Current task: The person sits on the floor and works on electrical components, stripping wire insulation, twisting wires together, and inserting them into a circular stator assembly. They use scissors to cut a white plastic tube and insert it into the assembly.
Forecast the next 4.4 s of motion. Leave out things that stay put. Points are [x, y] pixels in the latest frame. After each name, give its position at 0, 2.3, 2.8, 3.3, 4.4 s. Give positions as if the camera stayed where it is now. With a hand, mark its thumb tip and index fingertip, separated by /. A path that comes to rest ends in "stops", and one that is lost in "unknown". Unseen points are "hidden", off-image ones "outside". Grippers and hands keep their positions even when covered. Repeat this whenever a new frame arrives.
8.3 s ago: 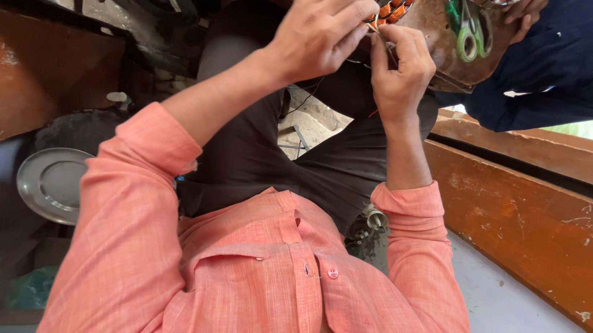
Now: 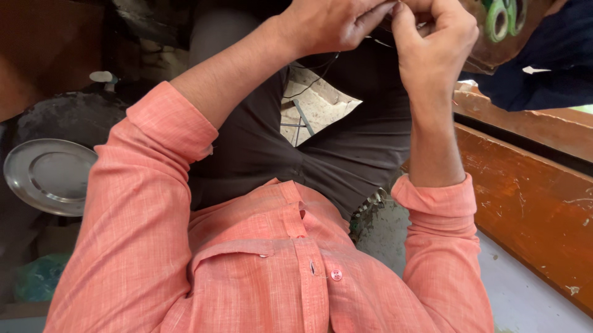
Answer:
red wire: hidden [400, 24] [402, 6] outside [444, 42]
short white plastic tube: [380, 42] outside stops
right hand: [403, 1]/[402, 3] [379, 47]/[376, 47] [379, 31]/[373, 32] [402, 27]/[398, 22] [445, 97]/[452, 85]

